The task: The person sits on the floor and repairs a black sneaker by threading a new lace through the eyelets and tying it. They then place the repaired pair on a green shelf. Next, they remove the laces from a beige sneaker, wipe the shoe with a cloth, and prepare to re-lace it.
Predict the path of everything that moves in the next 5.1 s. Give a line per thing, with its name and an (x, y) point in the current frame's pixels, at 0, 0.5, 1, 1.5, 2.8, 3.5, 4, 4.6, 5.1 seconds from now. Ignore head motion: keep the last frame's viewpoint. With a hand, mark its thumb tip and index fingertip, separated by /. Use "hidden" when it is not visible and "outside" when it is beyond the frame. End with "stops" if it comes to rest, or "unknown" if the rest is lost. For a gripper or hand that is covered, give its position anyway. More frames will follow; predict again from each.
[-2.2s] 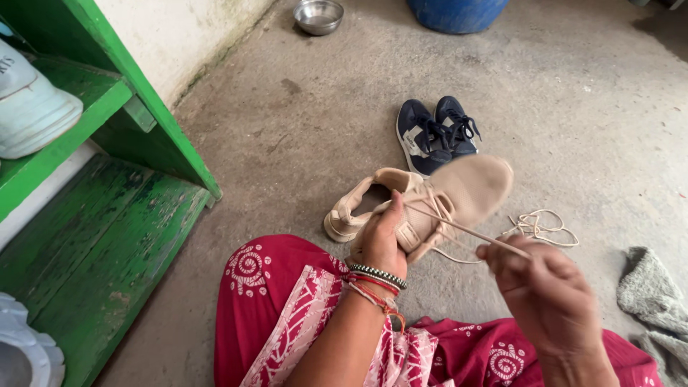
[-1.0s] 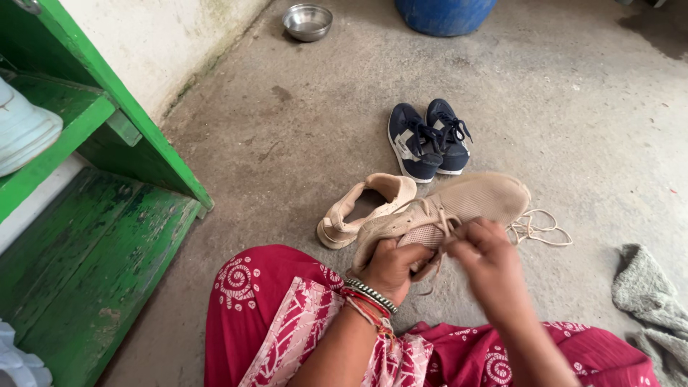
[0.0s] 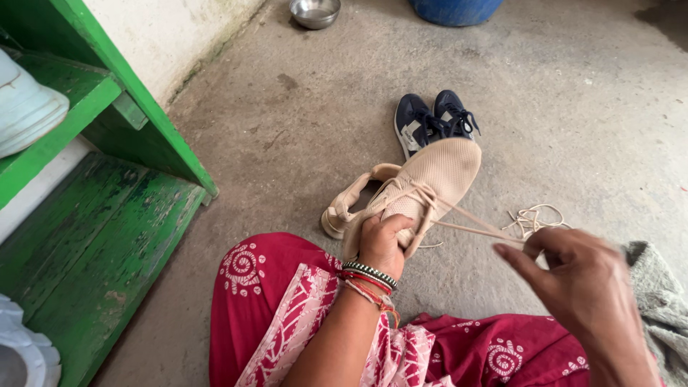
beige mesh sneaker: (416, 198) (419, 189) (453, 215) (451, 255) (446, 213) (449, 220) (434, 205) (440, 209) (425, 204)
beige shoelace: (441, 213) (419, 201) (460, 217) (489, 214) (449, 214) (459, 229) (493, 220) (443, 207) (451, 230)
left hand: (405, 218)/(409, 197) (405, 217)/(408, 191) (429, 216)/(442, 210) (438, 227)/(453, 233) (428, 221)/(441, 216) (403, 199)/(433, 202) (387, 191)/(415, 190) (405, 200)/(428, 195) (394, 194)/(415, 187)
right hand: (520, 252)/(541, 265) (508, 266)/(520, 238) (462, 239)/(467, 235) (540, 201)/(579, 176) (451, 252)/(457, 263) (502, 233)/(476, 254) outside/(629, 232) (462, 234)/(476, 214) (554, 220)/(563, 224)

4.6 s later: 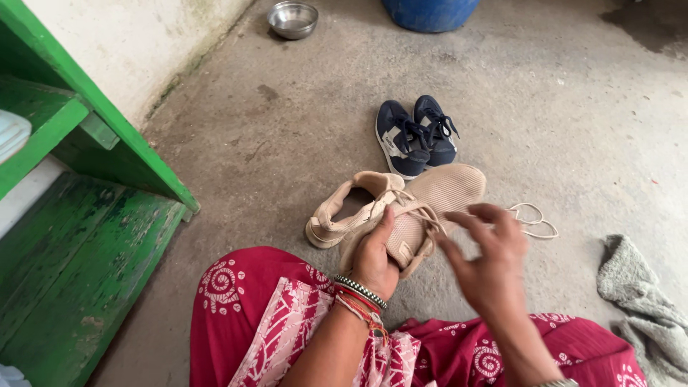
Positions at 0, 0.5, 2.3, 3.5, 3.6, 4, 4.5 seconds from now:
beige mesh sneaker: (419, 215) (404, 211) (394, 216) (404, 211) (404, 210) (422, 213) (409, 226)
beige shoelace: (421, 213) (428, 234) (558, 242) (557, 248) (519, 258) (443, 268) (526, 241)
left hand: (384, 209)/(407, 202) (373, 202)/(394, 195) (364, 211)/(382, 203) (371, 208)/(390, 200) (371, 208)/(390, 199) (389, 219)/(405, 210) (389, 228)/(394, 214)
right hand: (441, 239)/(453, 219) (528, 221)/(536, 225) (658, 199)/(664, 187) (640, 219)/(627, 251) (553, 219)/(544, 224) (446, 237)/(444, 249) (547, 213)/(536, 218)

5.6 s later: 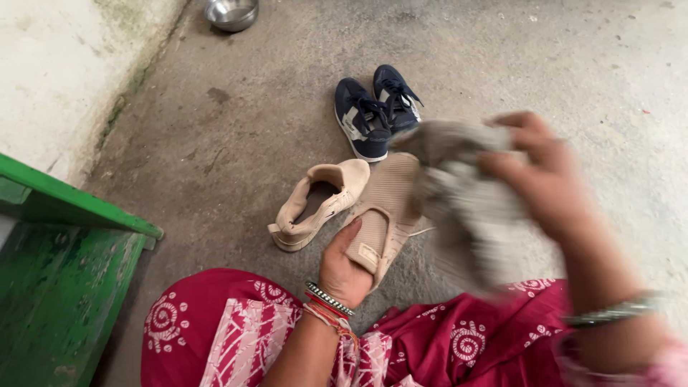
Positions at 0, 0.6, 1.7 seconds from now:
beige mesh sneaker: (383, 215) (357, 202) (353, 192)
grey cloth: (468, 199) (427, 266) (334, 233)
left hand: (354, 218)/(377, 205) (314, 210)/(350, 189) (290, 211)/(359, 190)
right hand: (485, 164)/(486, 158) (433, 247)/(444, 237) (360, 268)/(353, 233)

